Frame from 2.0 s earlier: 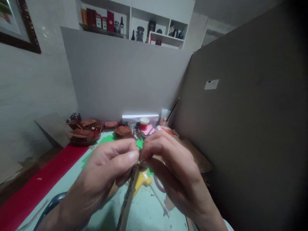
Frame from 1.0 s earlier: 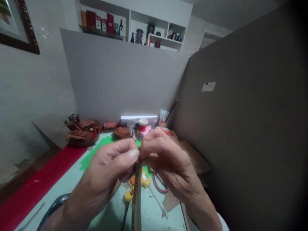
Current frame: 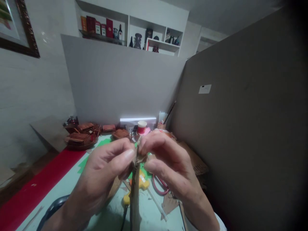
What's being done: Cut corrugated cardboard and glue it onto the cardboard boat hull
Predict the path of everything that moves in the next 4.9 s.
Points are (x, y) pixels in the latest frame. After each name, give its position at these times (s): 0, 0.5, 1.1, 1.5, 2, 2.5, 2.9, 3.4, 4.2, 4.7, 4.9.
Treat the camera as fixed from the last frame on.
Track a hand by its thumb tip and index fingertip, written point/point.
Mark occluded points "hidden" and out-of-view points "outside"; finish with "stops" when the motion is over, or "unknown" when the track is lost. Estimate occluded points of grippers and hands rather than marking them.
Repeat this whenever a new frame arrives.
corrugated cardboard strip: (135, 191) (139, 164) (137, 163) (135, 168) (136, 145) (135, 144) (133, 143) (139, 143) (136, 150) (131, 149) (134, 140)
left hand: (136, 148)/(127, 171) (134, 151)/(137, 170) (133, 151)/(125, 177) (133, 146)/(120, 173) (139, 159)/(129, 185) (144, 159)/(137, 169) (141, 147)/(149, 141) (145, 161)/(149, 164) (133, 155)/(141, 144) (139, 147)/(141, 146) (135, 147)/(134, 159)
right hand: (145, 161)/(146, 156) (137, 161)/(146, 173) (141, 166)/(153, 177) (142, 154)/(146, 173) (140, 158)/(147, 166) (139, 163)/(146, 175) (142, 155)/(141, 165) (140, 155)/(149, 167) (149, 147)/(154, 164) (139, 155)/(137, 167) (139, 151)/(136, 154)

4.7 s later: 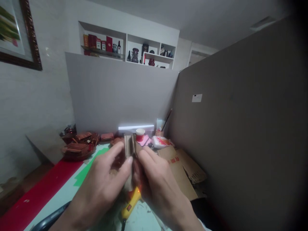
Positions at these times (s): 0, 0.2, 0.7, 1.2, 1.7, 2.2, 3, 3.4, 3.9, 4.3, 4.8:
corrugated cardboard strip: (129, 157) (132, 148) (133, 154) (134, 152) (141, 156) (133, 153) (125, 168) (128, 164) (130, 159) (129, 159) (122, 157)
flat cardboard liner strip: hidden hidden hidden hidden hidden hidden (139, 158) (143, 154) (146, 153) (149, 153) (142, 148)
left hand: (136, 156)/(138, 155) (133, 156)/(132, 168) (140, 160)/(140, 176) (142, 166)/(140, 185) (151, 170)/(157, 180) (138, 155)/(145, 145) (131, 147)/(137, 138) (125, 144)/(129, 135) (123, 141)/(132, 138) (119, 141)/(128, 138) (120, 140)/(126, 131)
right hand: (136, 163)/(135, 175) (136, 159)/(134, 162) (141, 155)/(134, 159) (145, 155)/(137, 143) (149, 144)/(147, 137) (143, 158)/(138, 162) (141, 157)/(138, 166) (146, 148)/(136, 144) (149, 145)/(141, 134) (157, 145)/(146, 135) (129, 162)/(136, 146)

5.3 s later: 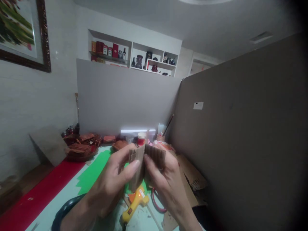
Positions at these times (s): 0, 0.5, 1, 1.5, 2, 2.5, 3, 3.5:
corrugated cardboard strip: (138, 166) (133, 168) (133, 169) (134, 169) (131, 167) (128, 167) (125, 167) (122, 155)
flat cardboard liner strip: (154, 157) (155, 161) (153, 169) (157, 168) (160, 166) (166, 166) (165, 164) (166, 151)
left hand: (146, 160)/(148, 162) (141, 150)/(146, 150) (140, 146)/(142, 146) (139, 141)/(140, 137) (137, 150)/(131, 160) (121, 146)/(115, 145) (116, 145)/(112, 141) (116, 137)/(114, 139)
right hand: (147, 157)/(149, 168) (146, 156)/(145, 162) (147, 154)/(147, 150) (156, 153)/(153, 149) (162, 153)/(160, 159) (172, 151)/(168, 154) (173, 148)/(170, 150) (179, 140)/(176, 142)

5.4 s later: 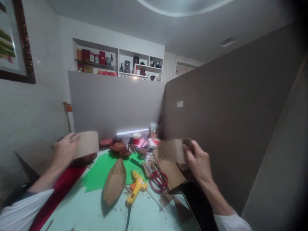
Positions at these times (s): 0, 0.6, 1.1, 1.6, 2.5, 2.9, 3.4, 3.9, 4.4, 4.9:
corrugated cardboard strip: (84, 144) (123, 149) (130, 151) (151, 143) (152, 154) (142, 166) (138, 169) (133, 159) (130, 170) (128, 177)
flat cardboard liner strip: (173, 151) (179, 147) (176, 147) (186, 147) (172, 147) (165, 148) (150, 148) (167, 144) (173, 156) (173, 156)
left hand: (84, 132)/(84, 132) (115, 140)/(113, 139) (123, 142)/(122, 139) (145, 134)/(146, 134) (148, 142)/(149, 143) (143, 152)/(143, 152) (136, 153)/(133, 147) (129, 151)/(127, 141) (124, 162)/(123, 150) (123, 175)/(123, 160)
right hand: (187, 146)/(188, 149) (187, 143)/(185, 143) (184, 145)/(185, 141) (194, 152)/(200, 147) (191, 151)/(195, 148) (185, 151)/(186, 147) (171, 167)/(169, 165) (176, 163)/(167, 152) (156, 163)/(154, 161) (132, 173)/(129, 169)

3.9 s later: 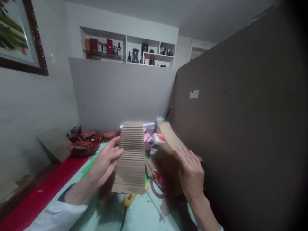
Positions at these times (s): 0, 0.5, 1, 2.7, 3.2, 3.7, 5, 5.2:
corrugated cardboard strip: (131, 157) (125, 172) (123, 178) (94, 190) (103, 182) (119, 172) (129, 174) (127, 173)
flat cardboard liner strip: (174, 141) (180, 156) stops
left hand: (127, 148)/(125, 136) (118, 161)/(120, 146) (116, 177)/(120, 158) (83, 150)/(86, 148) (91, 159)/(105, 153) (115, 178)/(124, 169) (121, 193)/(123, 173) (119, 190)/(120, 171)
right hand: (184, 165)/(174, 151) (160, 164)/(158, 160) (129, 175)/(126, 169) (110, 211)/(116, 212) (122, 191)/(129, 197) (135, 171)/(135, 173) (127, 189)/(124, 196) (119, 199)/(120, 196)

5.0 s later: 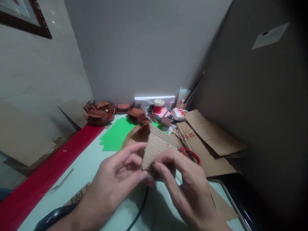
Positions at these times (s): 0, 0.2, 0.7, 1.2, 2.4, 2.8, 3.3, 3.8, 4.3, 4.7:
corrugated cardboard strip: (158, 148) (155, 146) (150, 158) (152, 168) (155, 150) (155, 151) (155, 161) (141, 145) (143, 148) (146, 150)
small brown paper scrap: hidden hidden hidden hidden hidden hidden (216, 135) (216, 162) (215, 198) (215, 198)
left hand: (149, 168)/(148, 146) (148, 166)/(145, 142) (149, 176)/(150, 159) (146, 177)/(142, 166) (158, 179)/(164, 166) (154, 174)/(163, 165) (150, 170)/(158, 157) (139, 150)/(144, 139) (143, 154)/(147, 139) (148, 160)/(151, 145)
right hand: (157, 165)/(155, 174) (149, 176)/(150, 173) (153, 172)/(156, 182) (158, 170)/(160, 179) (164, 174)/(159, 183) (166, 170)/(158, 174) (229, 132)/(225, 138) (205, 142)/(201, 138) (157, 172)/(149, 177) (163, 166)/(155, 172)

